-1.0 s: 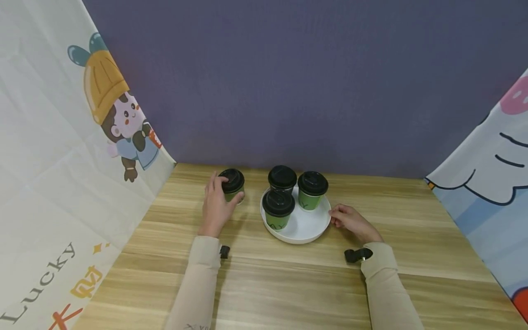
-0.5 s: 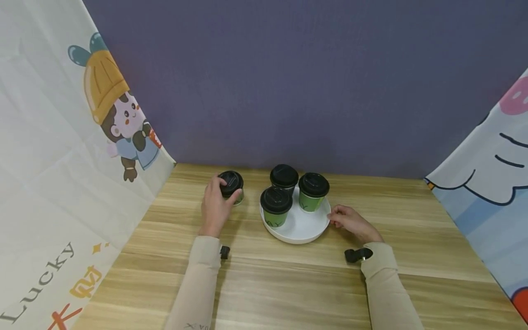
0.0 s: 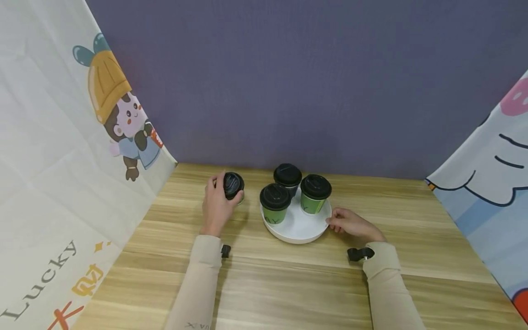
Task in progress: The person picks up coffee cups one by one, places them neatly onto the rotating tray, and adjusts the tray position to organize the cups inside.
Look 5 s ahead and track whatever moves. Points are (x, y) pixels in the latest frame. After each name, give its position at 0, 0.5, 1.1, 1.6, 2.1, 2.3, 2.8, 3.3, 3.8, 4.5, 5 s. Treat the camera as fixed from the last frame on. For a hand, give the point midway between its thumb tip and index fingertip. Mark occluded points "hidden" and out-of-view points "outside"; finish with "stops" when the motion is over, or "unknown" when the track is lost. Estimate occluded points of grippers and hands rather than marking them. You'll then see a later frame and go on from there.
green coffee cup with black lid: (233, 188) (235, 190) (236, 189) (236, 191) (237, 197) (240, 199) (243, 202) (247, 204) (260, 207) (272, 211) (281, 213)
green coffee cup with black lid: (275, 204) (274, 203) (275, 201) (277, 200) (272, 203) (272, 202) (271, 202) (273, 199) (276, 198) (277, 193) (277, 193)
black coffee cup with black lid: (287, 181) (288, 181) (290, 181) (294, 181) (293, 187) (293, 186) (293, 187) (296, 187) (300, 187) stops
green coffee cup with black lid: (314, 193) (314, 195) (316, 196) (319, 197) (316, 205) stops
left hand: (235, 181) (236, 184) (238, 183) (242, 183) (242, 187) (244, 189) (249, 192) (254, 195) (268, 200) (281, 203) (288, 205)

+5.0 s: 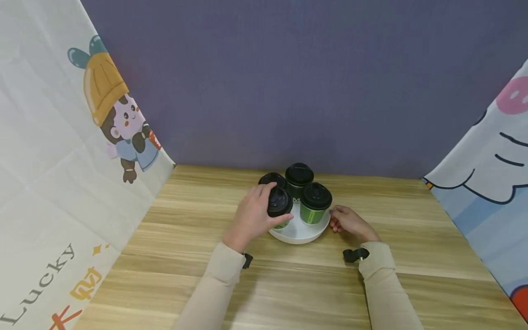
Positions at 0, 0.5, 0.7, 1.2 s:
green coffee cup with black lid: (279, 208) (289, 210) (292, 211) (294, 213)
left hand: (286, 200) (297, 205) (300, 206) (305, 207)

